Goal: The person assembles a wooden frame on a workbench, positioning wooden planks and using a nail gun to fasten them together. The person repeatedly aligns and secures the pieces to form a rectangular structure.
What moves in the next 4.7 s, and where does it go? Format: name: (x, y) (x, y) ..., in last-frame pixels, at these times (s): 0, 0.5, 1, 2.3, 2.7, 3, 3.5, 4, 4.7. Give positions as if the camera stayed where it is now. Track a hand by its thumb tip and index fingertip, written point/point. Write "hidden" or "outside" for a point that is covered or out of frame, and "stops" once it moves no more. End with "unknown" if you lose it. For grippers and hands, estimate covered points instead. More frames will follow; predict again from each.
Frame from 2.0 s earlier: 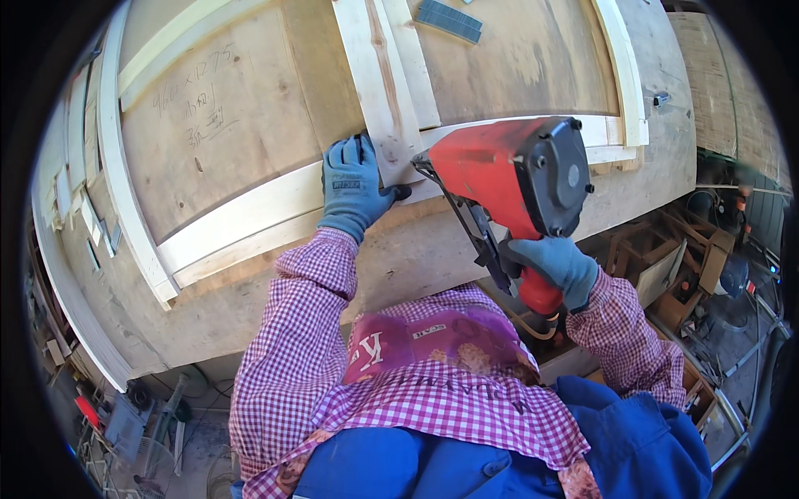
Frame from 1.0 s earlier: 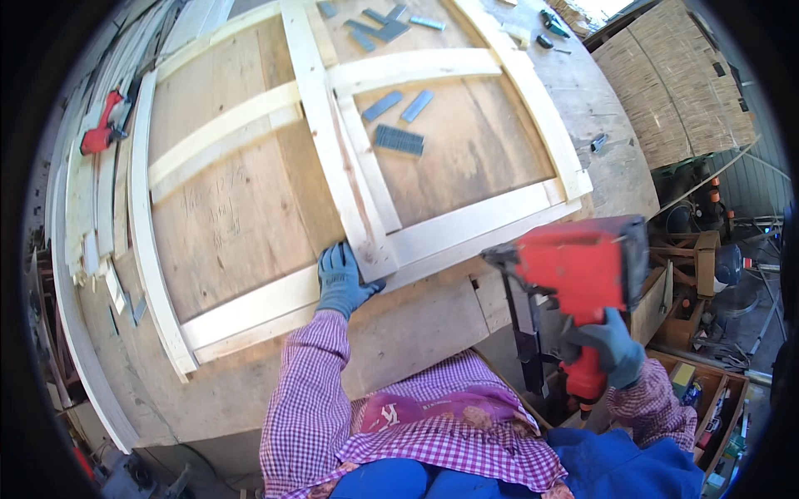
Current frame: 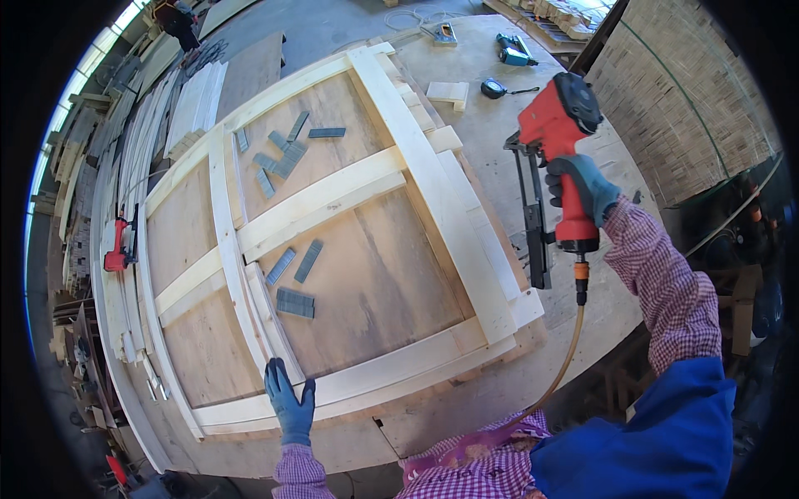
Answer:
red pneumatic nail gun with orange hose connector: (558, 156) (494, 141) (500, 145) (473, 135) (450, 124) (457, 131) (541, 314) (521, 334) (422, 469)
left hand: (310, 382)/(278, 360) (323, 373)/(300, 349) (360, 183)/(343, 168) (374, 173)/(359, 163) (371, 173)/(357, 162) (373, 172)/(359, 162) (365, 182)/(354, 164) (390, 432)/(381, 423) (305, 486)/(295, 479)
right hand: (550, 164)/(551, 169) (489, 147)/(490, 148) (497, 160)/(498, 160) (475, 150)/(482, 159) (459, 144)/(465, 151) (465, 156)/(469, 161) (539, 338)/(521, 305) (536, 363)/(529, 345) (432, 498)/(435, 485)

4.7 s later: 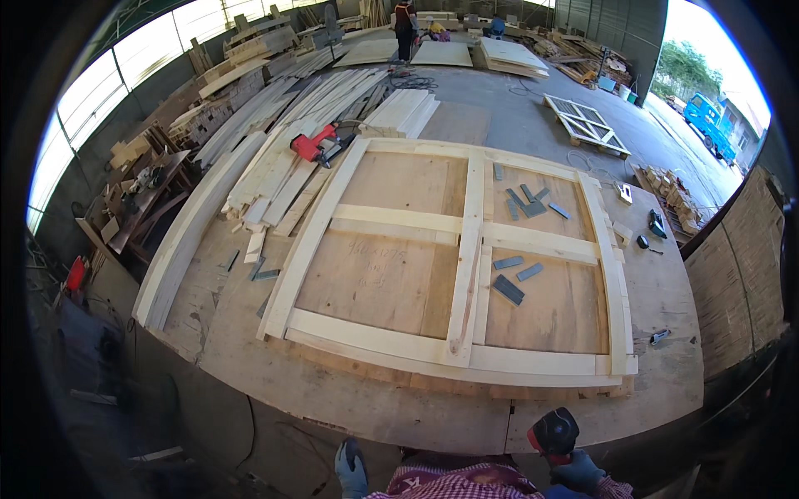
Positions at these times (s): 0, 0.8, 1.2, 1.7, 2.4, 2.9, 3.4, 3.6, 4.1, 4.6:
red pneumatic nail gun with orange hose connector: (556, 440) (435, 377) (398, 301) (409, 302) (407, 290) (401, 285) (396, 288) (383, 274) (331, 217) (334, 211)
left hand: (357, 453)/(348, 441) (273, 461)/(268, 451) (234, 324)/(232, 307) (363, 230)/(358, 215) (369, 217)/(363, 205) (330, 250)/(307, 229) stops
right hand: (552, 472)/(551, 464) (426, 395)/(428, 389) (390, 309)/(396, 312) (397, 313)/(404, 316) (393, 299)/(406, 302) (394, 294)/(398, 300) (391, 298)/(392, 302) (375, 285)/(378, 290) (326, 227)/(330, 230) (328, 223)/(331, 227)

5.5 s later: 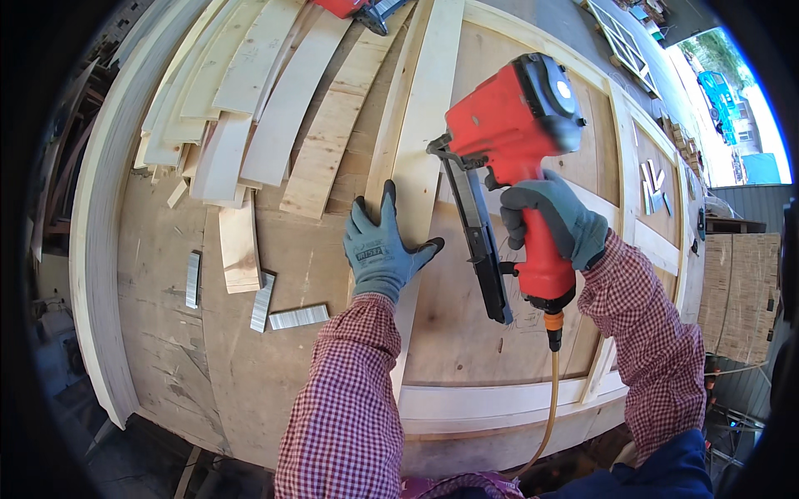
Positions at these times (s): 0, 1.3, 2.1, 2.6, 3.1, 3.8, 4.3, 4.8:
red pneumatic nail gun with orange hose connector: (514, 168) (550, 280) (652, 434) (679, 365) (670, 354) (680, 277) (674, 263) (671, 253)
left hand: (435, 247)/(386, 184) (429, 244)/(380, 184) (433, 418)/(420, 401) (578, 358)/(589, 335) (583, 213)/(579, 190) (593, 204)/(586, 188) stops
right hand: (513, 198)/(509, 206) (543, 323)/(528, 294) (643, 456)/(646, 447) (676, 376)/(673, 378) (668, 366)/(666, 368) (679, 297)/(676, 296) (671, 279)/(667, 280) (666, 271)/(667, 281)

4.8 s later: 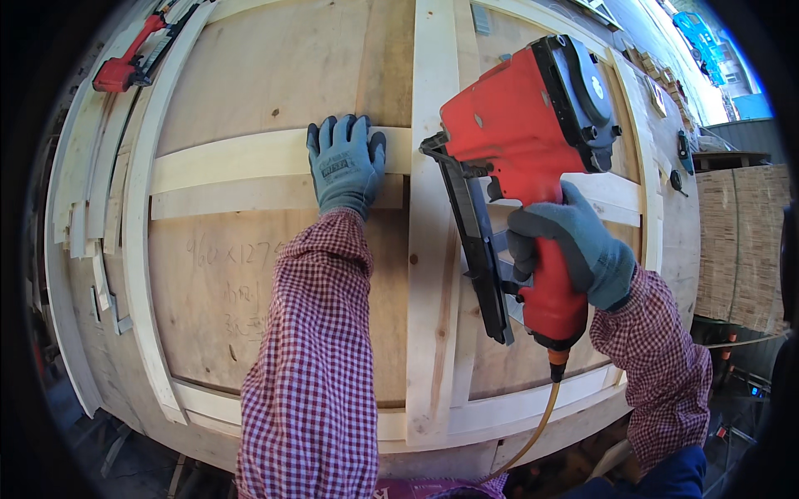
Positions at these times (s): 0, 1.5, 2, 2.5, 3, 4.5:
red pneumatic nail gun with orange hose connector: (524, 175) (444, 423) (400, 462) (400, 449) (425, 433) (413, 441)
short pale wooden plank: (66, 160) (66, 160) (66, 160) (66, 160) (66, 160) (102, 123)
left hand: (380, 139)/(364, 122) outside (238, 485)/(232, 475) (132, 397)/(124, 379) (77, 237)/(64, 234) (105, 178)/(109, 177)
right hand: (517, 220)/(526, 244) (450, 395)/(451, 355) (411, 448)/(415, 451) (417, 443)/(410, 448) (438, 441)/(438, 443) (428, 466)/(425, 467)

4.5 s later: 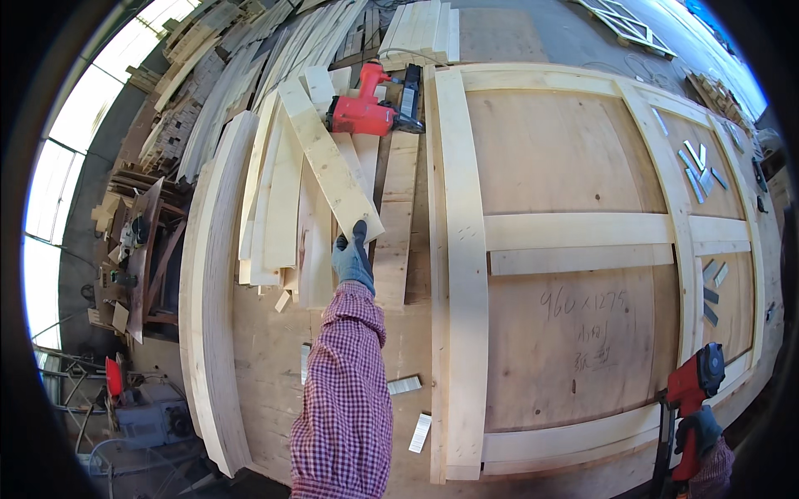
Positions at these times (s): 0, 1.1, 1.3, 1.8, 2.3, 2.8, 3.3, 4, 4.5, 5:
red pneumatic nail gun with orange hose connector: (687, 405) (685, 405) (681, 396) (675, 406) (700, 408) (713, 340) (718, 381) stops
short pale wooden plank: (327, 160) (300, 253) (319, 318) (464, 374) (530, 369) (512, 359) (512, 359) (572, 348) (624, 169) (562, 160)
short pale wooden plank with knots: (328, 163) (304, 252) (322, 313) (447, 359) (523, 366) (509, 362) (509, 362) (572, 332) (645, 171) (656, 260)
left hand: (361, 222)/(353, 223) (335, 369)/(328, 360) (365, 459)/(348, 452) outside (626, 492)/(641, 472) outside (489, 432)/(425, 420) (503, 436)/(433, 423) unknown
right hand: (692, 422)/(687, 427) (681, 425)/(678, 431) (674, 415)/(671, 419) (663, 425)/(661, 418) (693, 420)/(690, 416) (707, 363)/(726, 338) (607, 457)/(632, 417) (623, 458)/(615, 419) (659, 212)/(651, 215) (665, 381)/(671, 364)

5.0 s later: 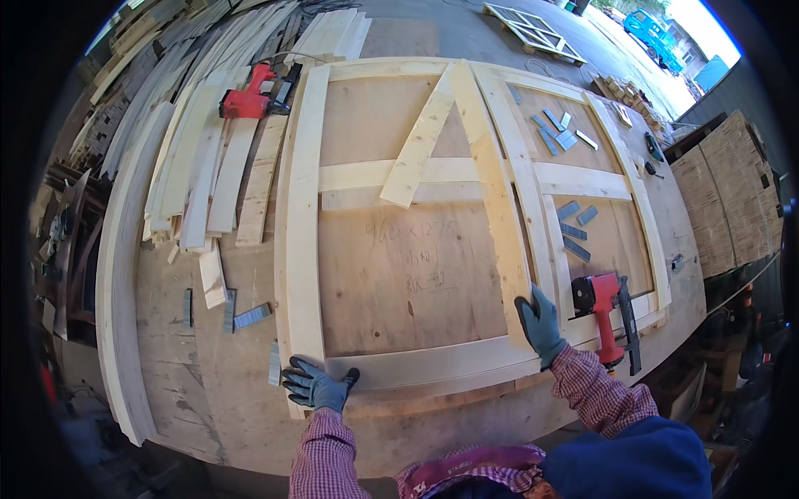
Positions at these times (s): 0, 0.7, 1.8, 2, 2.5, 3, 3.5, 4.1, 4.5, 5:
short pale wooden plank with knots: (496, 200) (447, 239) (405, 266) (404, 261) (412, 252) (419, 241) (429, 294) (422, 394) (277, 370) (417, 317)
right hand: (520, 301)/(524, 285) (504, 349)/(508, 321) (494, 357)/(486, 329) (490, 355)/(484, 329) (498, 350)/(493, 325) (511, 335)/(502, 313) (535, 399)/(502, 379) (579, 454)/(562, 435) (586, 397)/(574, 374) (576, 397)/(538, 363)

